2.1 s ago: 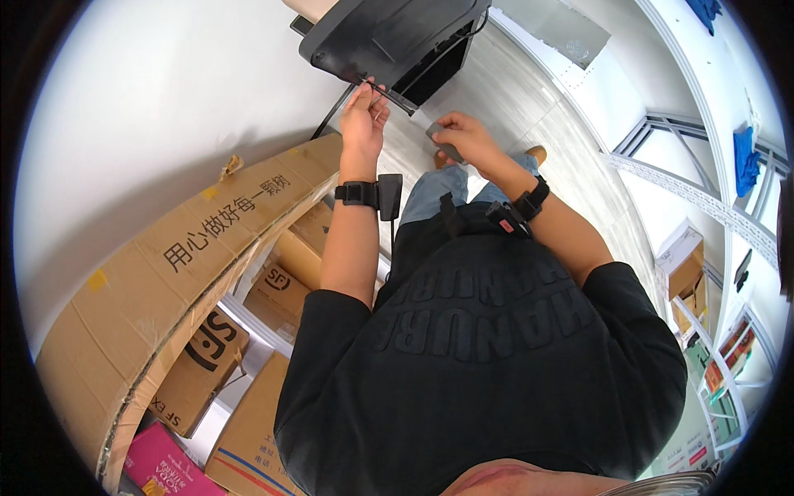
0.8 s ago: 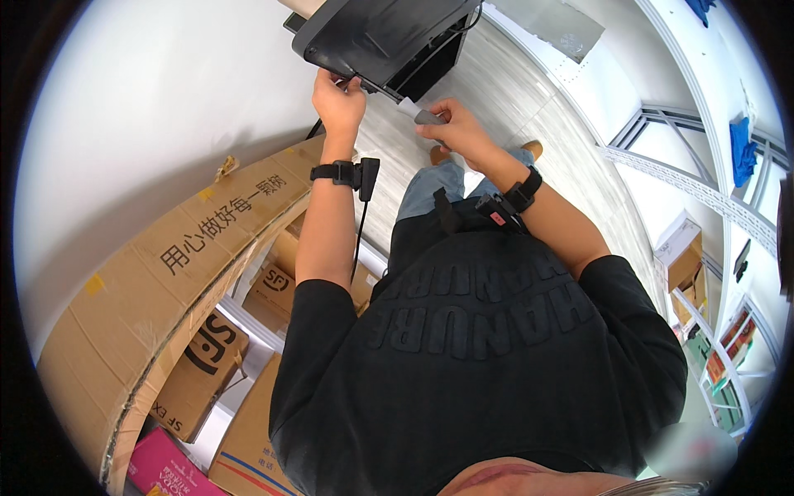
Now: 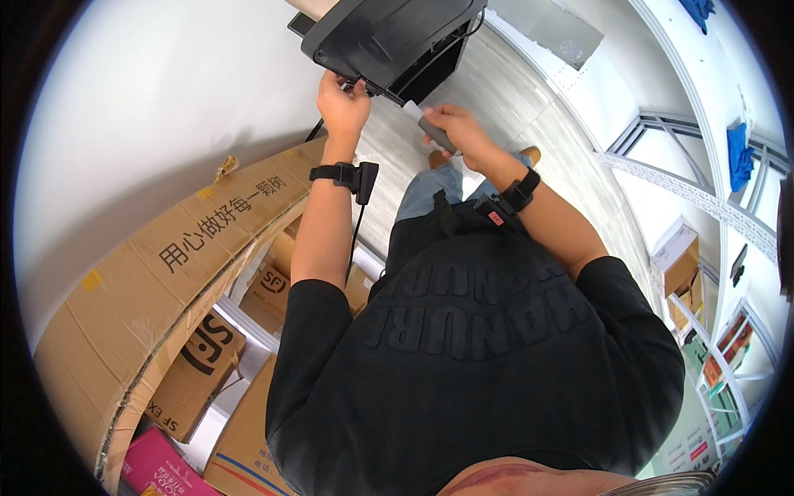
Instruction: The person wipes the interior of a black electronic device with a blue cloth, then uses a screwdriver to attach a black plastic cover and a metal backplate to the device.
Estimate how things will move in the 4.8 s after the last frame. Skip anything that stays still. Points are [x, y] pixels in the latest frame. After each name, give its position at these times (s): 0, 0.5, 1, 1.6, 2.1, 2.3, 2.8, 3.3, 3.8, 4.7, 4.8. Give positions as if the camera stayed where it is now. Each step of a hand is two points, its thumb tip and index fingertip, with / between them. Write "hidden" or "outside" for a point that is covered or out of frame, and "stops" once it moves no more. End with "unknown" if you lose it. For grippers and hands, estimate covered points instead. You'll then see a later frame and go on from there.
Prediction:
gray-handled screwdriver: [416, 113] [414, 114] [424, 113] [478, 111] [594, 104] [648, 111] [682, 116] [682, 87] [638, 73] [488, 128] [473, 139]
small screw: hidden hidden hidden hidden hidden hidden [655, 12] [659, 15] [584, 20] [414, 101] [408, 113]
left hand: [359, 81]/[347, 69] [360, 79]/[348, 68] [362, 79]/[347, 71] [360, 84]/[339, 70] [478, 63]/[475, 60] [577, 43]/[577, 40] [654, 17]/[653, 9] [661, 13]/[658, 14] [578, 17]/[582, 20] [408, 102]/[416, 102] [401, 112]/[408, 111]
right hand: [423, 119]/[426, 118] [421, 119]/[423, 121] [438, 110]/[436, 121] [494, 114]/[487, 121] [603, 118]/[595, 119] [654, 127]/[646, 124] [685, 130]/[681, 128] [686, 102]/[684, 101] [652, 92]/[644, 83] [507, 146]/[510, 130] [495, 156]/[496, 139]

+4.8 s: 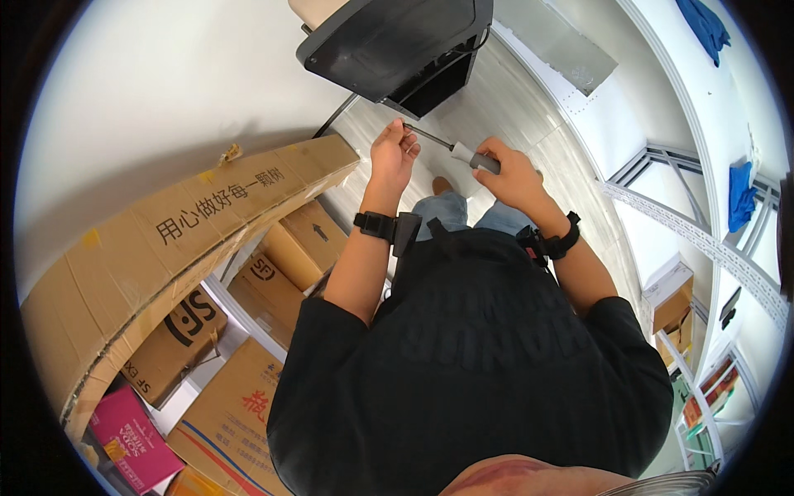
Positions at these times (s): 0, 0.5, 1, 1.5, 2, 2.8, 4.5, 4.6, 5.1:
gray-handled screwdriver: [460, 153] [425, 148] [415, 136] [412, 134] [412, 135] [412, 136] [447, 146] [469, 149] [557, 141]
small screw: [402, 122] [388, 111] [379, 100] hidden hidden hidden hidden hidden hidden
left hand: [395, 120]/[402, 120] [382, 111]/[388, 110] [376, 102]/[383, 102] [377, 103]/[367, 98] [378, 101]/[365, 93] [378, 102]/[364, 94] [376, 101]/[362, 90] [375, 101]/[359, 89] [422, 116]/[411, 110]
right hand: [479, 171]/[483, 155] [432, 163]/[435, 155] [418, 151]/[425, 144] [416, 148]/[421, 141] [426, 137]/[427, 141] [415, 139]/[418, 146] [452, 146]/[450, 161] [475, 151]/[473, 165] [566, 147]/[557, 158]

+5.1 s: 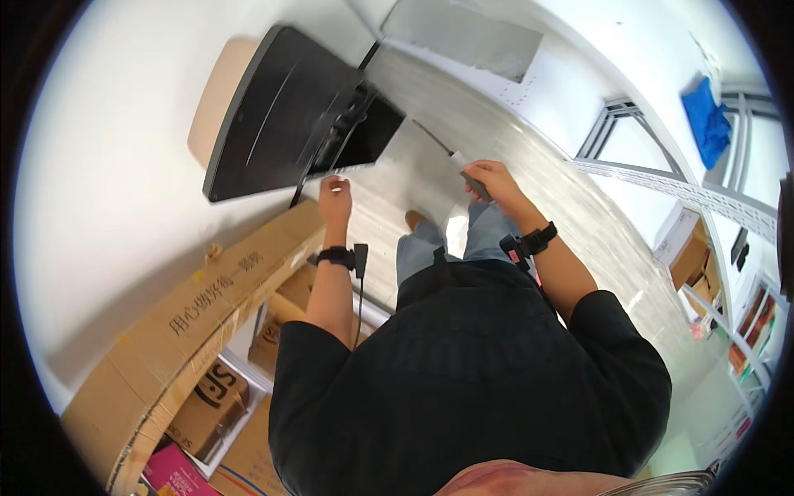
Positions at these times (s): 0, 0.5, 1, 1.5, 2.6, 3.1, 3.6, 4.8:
gray-handled screwdriver: [458, 161] [583, 97] [619, 100] [575, 51] [404, 107] [394, 97] [385, 93] [377, 85]
small screw: hidden [617, 18] [582, 0] outside [347, 70] hidden hidden hidden
left hand: [345, 178]/[336, 176] [555, 45]/[551, 35] [606, 29]/[603, 24] outside [348, 77]/[355, 78] [343, 67]/[340, 58] [314, 52]/[307, 55] [318, 55]/[312, 57]
right hand: [467, 164]/[466, 177] [586, 110]/[578, 116] [619, 109]/[612, 112] [583, 65]/[576, 66] [417, 112]/[415, 114] [405, 108]/[404, 102] [398, 102]/[396, 100] [393, 96]/[399, 82]

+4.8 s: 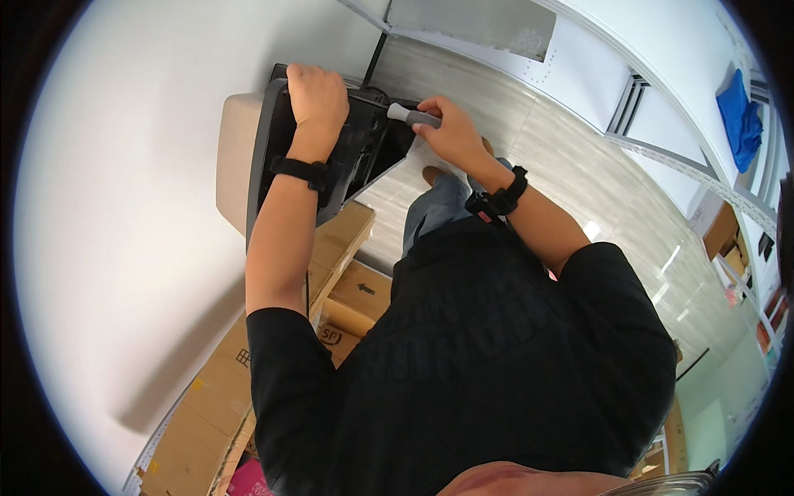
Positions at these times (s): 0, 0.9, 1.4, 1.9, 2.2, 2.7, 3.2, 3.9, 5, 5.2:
gray-handled screwdriver: [398, 113] [401, 115] [399, 118] [401, 118] [400, 116] [398, 118] [406, 116] [434, 127] [497, 76] [506, 76]
left hand: [328, 89]/[321, 93] [334, 85]/[331, 88] [335, 85]/[330, 88] [336, 85]/[331, 88] [336, 85]/[332, 88] [335, 86]/[331, 89] [337, 83]/[332, 84] [435, 133]/[449, 128] [510, 79]/[507, 81] [517, 77]/[513, 80]
right hand: [417, 124]/[421, 106] [410, 120]/[422, 123] [405, 129]/[417, 132] [406, 124]/[417, 127] [407, 110]/[412, 119] [406, 117]/[411, 129] [412, 129]/[418, 123] [449, 155]/[448, 130] [561, 33]/[565, 34] [567, 46]/[570, 48]

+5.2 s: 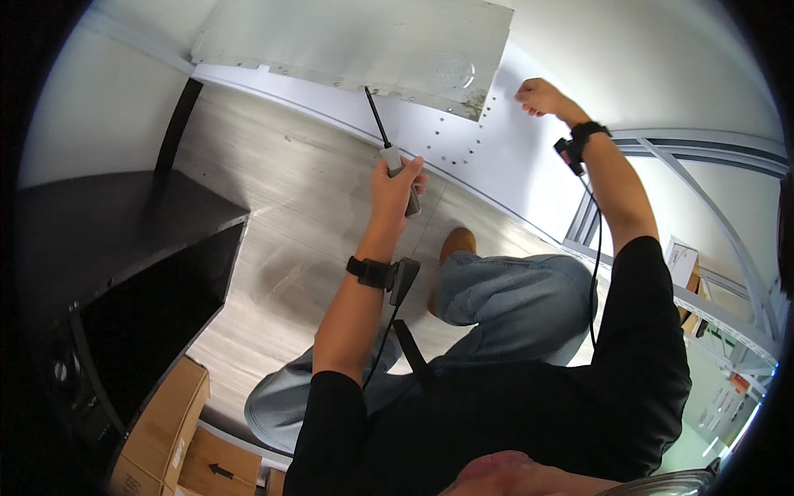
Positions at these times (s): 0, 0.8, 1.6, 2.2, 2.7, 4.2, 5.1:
gray-handled screwdriver: [392, 156] [401, 141] [396, 79] [391, 92] [418, 25] [146, 262] [186, 389]
vented metal backplate: [360, 43] [360, 43] [358, 29] [354, 41] [347, 26] [291, 86] [190, 261]
left hand: [418, 157]/[408, 163] [421, 141]/[419, 137] [427, 79]/[422, 67] [440, 91]/[431, 68] [481, 33]/[486, 8] [143, 246]/[150, 244] [178, 379]/[180, 373]
right hand: [515, 93]/[519, 97] [502, 86]/[503, 91] [493, 116]/[485, 118] [491, 106]/[483, 84] outside unknown

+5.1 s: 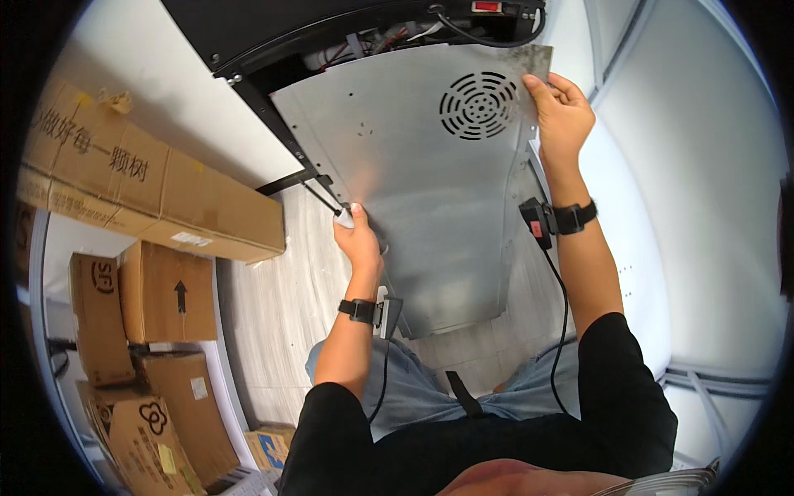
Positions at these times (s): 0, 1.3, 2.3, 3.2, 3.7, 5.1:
gray-handled screwdriver: [342, 216] [331, 208] [331, 202] [326, 200] [327, 200] [498, 190]
vented metal backplate: [428, 186] [415, 177] [417, 175] [419, 173] [416, 170] [398, 159]
left hand: [355, 204]/[355, 206] [345, 195]/[344, 193] [345, 189]/[345, 190] [339, 185]/[337, 186] [340, 185]/[338, 185] [501, 191]/[503, 199]
right hand: [529, 76]/[542, 75] [533, 68]/[545, 82] [536, 78]/[548, 89] [533, 86]/[536, 84] [534, 80]/[543, 82] [524, 185]/[525, 190]

